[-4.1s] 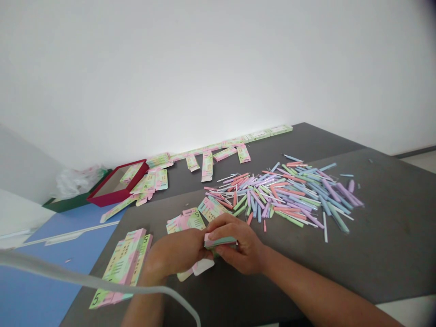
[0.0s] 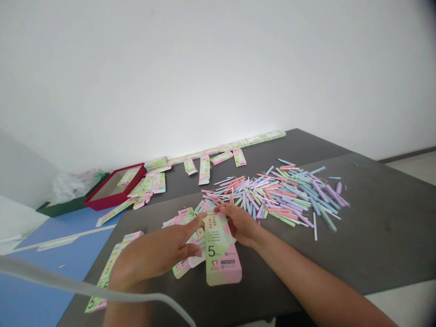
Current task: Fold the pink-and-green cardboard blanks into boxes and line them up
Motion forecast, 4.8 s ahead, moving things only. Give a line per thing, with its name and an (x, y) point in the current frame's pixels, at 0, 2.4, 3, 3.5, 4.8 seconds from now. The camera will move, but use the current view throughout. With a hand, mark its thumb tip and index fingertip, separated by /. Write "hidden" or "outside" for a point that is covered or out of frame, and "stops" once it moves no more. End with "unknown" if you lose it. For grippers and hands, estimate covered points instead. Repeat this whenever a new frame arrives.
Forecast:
pink-and-green cardboard box: (221, 245) (215, 219) (218, 229) (218, 230) (220, 249)
left hand: (198, 248)/(202, 218) (205, 238)/(210, 235) unknown
right hand: (219, 211)/(217, 211) (221, 223)/(227, 206) (223, 227)/(228, 206) (221, 222)/(224, 200) (220, 229)/(220, 207)

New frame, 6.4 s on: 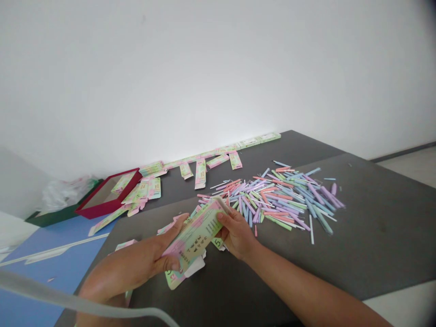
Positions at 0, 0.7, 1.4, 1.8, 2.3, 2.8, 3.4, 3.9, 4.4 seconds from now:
pink-and-green cardboard box: (198, 235) (194, 245) (195, 249) (195, 249) (192, 253) (198, 254) (205, 247) (199, 250) (203, 253)
left hand: (184, 254)/(185, 216) (174, 262)/(182, 226) (175, 266)/(185, 228) (178, 265)/(186, 228) (179, 265)/(191, 230) (194, 249)/(199, 215) (196, 245)/(198, 213) (198, 252)/(200, 219) unknown
right hand: (219, 213)/(214, 210) (224, 210)/(213, 218) (220, 214)/(212, 204) (221, 215)/(216, 209) (219, 219)/(211, 209) (219, 227)/(218, 219) (217, 232)/(214, 216) (207, 250)/(193, 244) (208, 244)/(197, 242)

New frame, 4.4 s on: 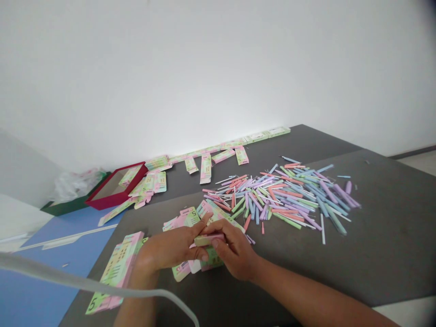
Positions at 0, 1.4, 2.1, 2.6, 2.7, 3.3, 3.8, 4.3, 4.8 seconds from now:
right hand: (214, 240)/(203, 238) (215, 242)/(196, 243) (216, 242)/(200, 242) (215, 240)/(203, 239) (215, 239)/(204, 239) (210, 244)/(209, 241) (213, 253)/(204, 249) (218, 249)/(203, 249) (218, 249)/(210, 234)

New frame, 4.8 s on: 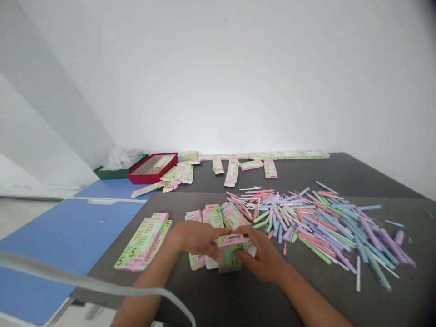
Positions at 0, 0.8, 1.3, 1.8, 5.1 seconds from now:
pink-and-green cardboard box: (231, 251) (161, 244) (142, 250) (195, 216) (195, 216)
pink-and-green cardboard blank: (196, 257) (196, 257) (196, 257) (192, 234) (240, 230)
left hand: (215, 261)/(229, 230) (135, 324)/(166, 276) (130, 322)/(154, 281) (149, 316)/(175, 277) unknown
right hand: (240, 252)/(236, 234) (182, 216)/(187, 211) (171, 249)/(178, 232) (187, 248)/(198, 223) (234, 239)/(234, 222)

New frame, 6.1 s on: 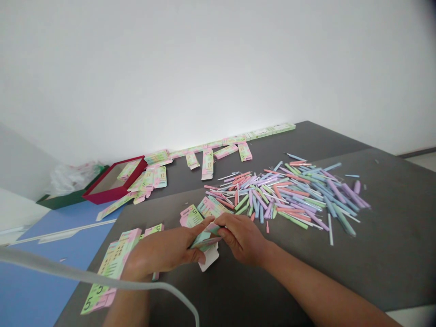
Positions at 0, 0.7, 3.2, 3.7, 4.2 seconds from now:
pink-and-green cardboard blank: (207, 237) (205, 244) (197, 266) (193, 262) (194, 248)
left hand: (201, 257)/(208, 239) (196, 265)/(206, 245) unknown
right hand: (218, 233)/(209, 232) (213, 237)/(209, 240) (210, 254)/(203, 258) (205, 252)/(205, 254) (216, 238)/(206, 238)

